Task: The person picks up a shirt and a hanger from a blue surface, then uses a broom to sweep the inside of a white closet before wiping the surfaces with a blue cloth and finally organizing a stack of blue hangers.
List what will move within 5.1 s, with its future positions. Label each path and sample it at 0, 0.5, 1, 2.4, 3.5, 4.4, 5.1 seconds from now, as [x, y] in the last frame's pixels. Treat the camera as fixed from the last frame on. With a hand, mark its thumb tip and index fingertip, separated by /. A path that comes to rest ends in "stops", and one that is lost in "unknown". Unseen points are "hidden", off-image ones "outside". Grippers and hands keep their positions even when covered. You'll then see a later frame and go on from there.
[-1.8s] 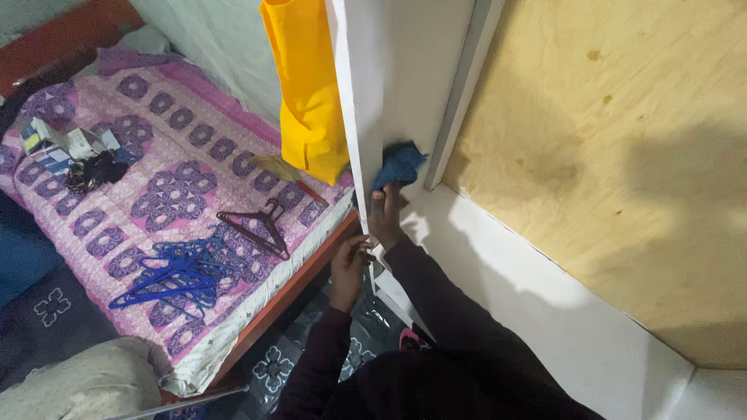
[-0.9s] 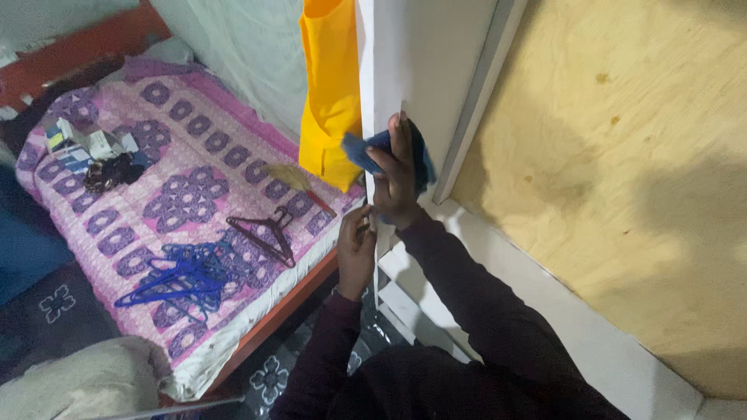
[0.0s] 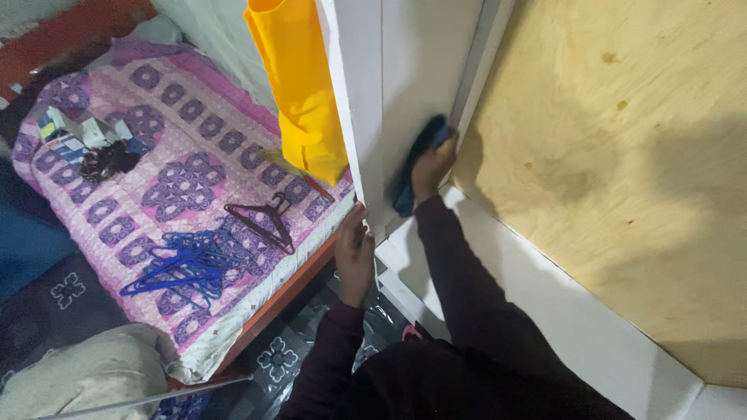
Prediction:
blue cloth: [420, 163] [410, 83] [475, 100] [426, 65] [463, 309] [495, 201] [517, 78]
left hand: [370, 234]/[365, 211] [386, 241]/[379, 217] [384, 241]/[378, 217] [368, 263]/[359, 234] [455, 311]/[456, 299] [502, 211]/[505, 197] [557, 83]/[559, 70]
right hand: [437, 141]/[440, 129] [390, 106]/[394, 92] [471, 83]/[508, 59] [394, 105]/[398, 93] [474, 314]/[477, 311] [538, 253]/[537, 241] [583, 287]/[576, 276]

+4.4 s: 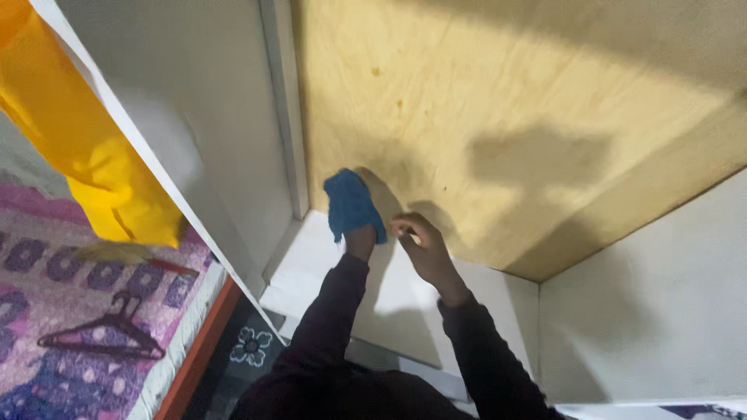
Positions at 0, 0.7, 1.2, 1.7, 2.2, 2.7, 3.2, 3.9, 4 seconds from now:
blue cloth: [351, 205] [331, 103] [342, 132] [329, 197] [330, 194] [386, 65] [362, 127] [405, 202] [410, 202]
left hand: [360, 212]/[358, 199] [362, 100]/[360, 91] [369, 132]/[366, 125] [353, 186]/[349, 184] [356, 176]/[351, 175] [444, 83]/[440, 66] [390, 139]/[380, 132] [418, 220]/[419, 198] [420, 222]/[426, 202]
right hand: [395, 232]/[391, 223] [437, 246]/[430, 240] [469, 258]/[463, 256] [458, 266]/[452, 265] [472, 270]/[465, 269] [461, 258]/[452, 257] [427, 242]/[419, 241] [393, 248]/[394, 237] [408, 231]/[417, 218]

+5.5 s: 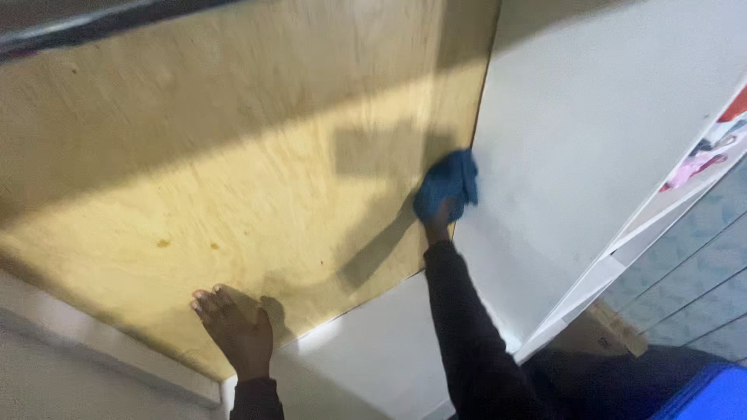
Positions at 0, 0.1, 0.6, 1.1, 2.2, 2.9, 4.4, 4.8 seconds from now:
blue cloth: [448, 186] [443, 205] [379, 296] [398, 218] [528, 205] [657, 74] [563, 263] [579, 186]
left hand: [263, 305]/[215, 287] [261, 304]/[213, 286] [259, 310]/[216, 288] [263, 320]/[236, 301] [559, 217]/[544, 172] [722, 91]/[738, 23] [593, 252]/[568, 220] [638, 189]/[632, 145]
right hand: [421, 225]/[430, 223] [413, 244]/[421, 242] [360, 296]/[362, 298] [377, 229]/[376, 222] [634, 230]/[633, 223] [611, 232]/[627, 225] [610, 228]/[622, 222] [585, 266]/[591, 252]

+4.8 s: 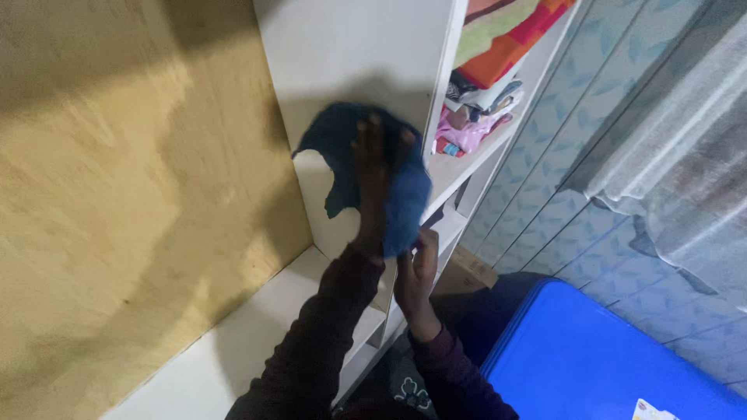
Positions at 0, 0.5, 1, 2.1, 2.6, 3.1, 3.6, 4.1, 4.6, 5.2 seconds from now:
blue cloth: [371, 173] [436, 305] outside outside outside outside outside outside outside outside
left hand: [423, 168]/[407, 125] [402, 295]/[420, 269] [414, 399]/[402, 395] outside [706, 409]/[715, 409] [598, 415]/[599, 417] [599, 413]/[599, 414] [607, 381]/[606, 370] [581, 411]/[570, 397] [588, 406]/[582, 392]
right hand: [403, 246]/[408, 230] [425, 301]/[423, 290] [444, 400]/[441, 396] outside outside outside outside outside outside outside

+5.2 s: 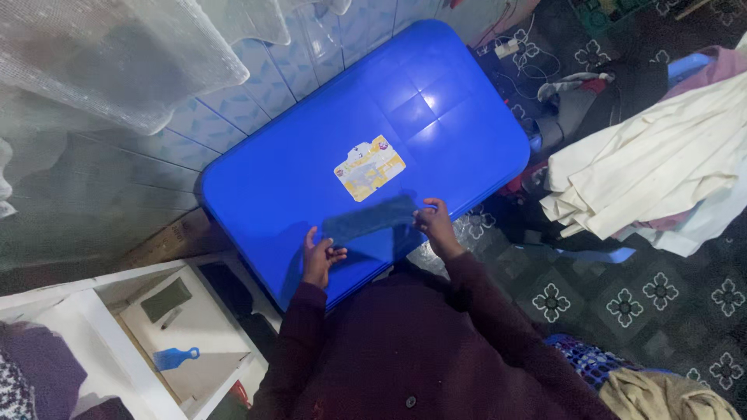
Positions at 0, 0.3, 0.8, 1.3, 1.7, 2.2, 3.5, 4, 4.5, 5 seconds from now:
blue cloth: [369, 220] [376, 222] [373, 215] [424, 199] [426, 183] [446, 167] [328, 256] [333, 266] hidden hidden
left hand: [328, 243]/[319, 233] [323, 221]/[326, 215] [329, 230]/[329, 224] [328, 248]/[301, 222] [328, 247]/[301, 219] [329, 246]/[303, 219] [330, 266]/[324, 242] [394, 293]/[401, 277] [474, 417]/[482, 409] outside
right hand: [416, 213]/[426, 203] [422, 196]/[427, 189] [376, 232]/[379, 215] [420, 195]/[439, 181] [415, 176]/[438, 159] [438, 161]/[457, 145] [332, 243]/[330, 240] [466, 328]/[463, 326] outside outside

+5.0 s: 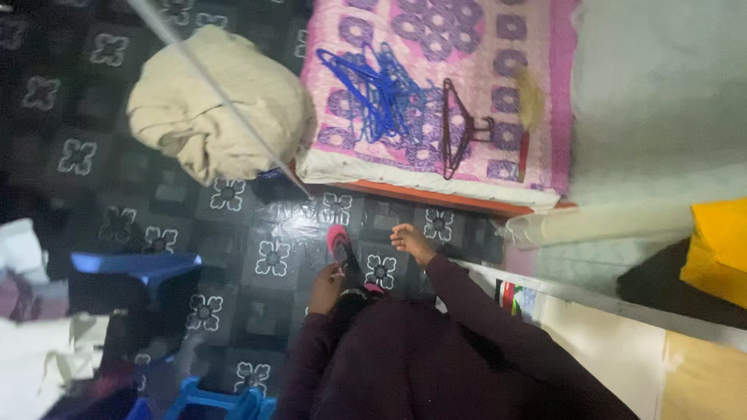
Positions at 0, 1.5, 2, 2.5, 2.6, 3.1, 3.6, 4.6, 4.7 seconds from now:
bunch of dark blue hangers: [364, 91] [369, 82] [364, 86] [364, 83] [362, 84] [363, 83] [375, 91] [352, 148] [350, 159]
left hand: [342, 270]/[339, 261] [381, 182]/[380, 184] [381, 186]/[379, 185] [384, 184]/[382, 183] [384, 184]/[383, 182] [380, 186]/[378, 186] [385, 158]/[385, 157] [329, 132]/[329, 132] [331, 144]/[329, 142]
right hand: [397, 229]/[392, 229] [389, 116]/[397, 113] [387, 115]/[396, 111] [382, 109]/[391, 109] [383, 112]/[394, 111] [385, 113]/[395, 108] [394, 133]/[398, 134] [379, 199]/[377, 201] [377, 210]/[376, 212]

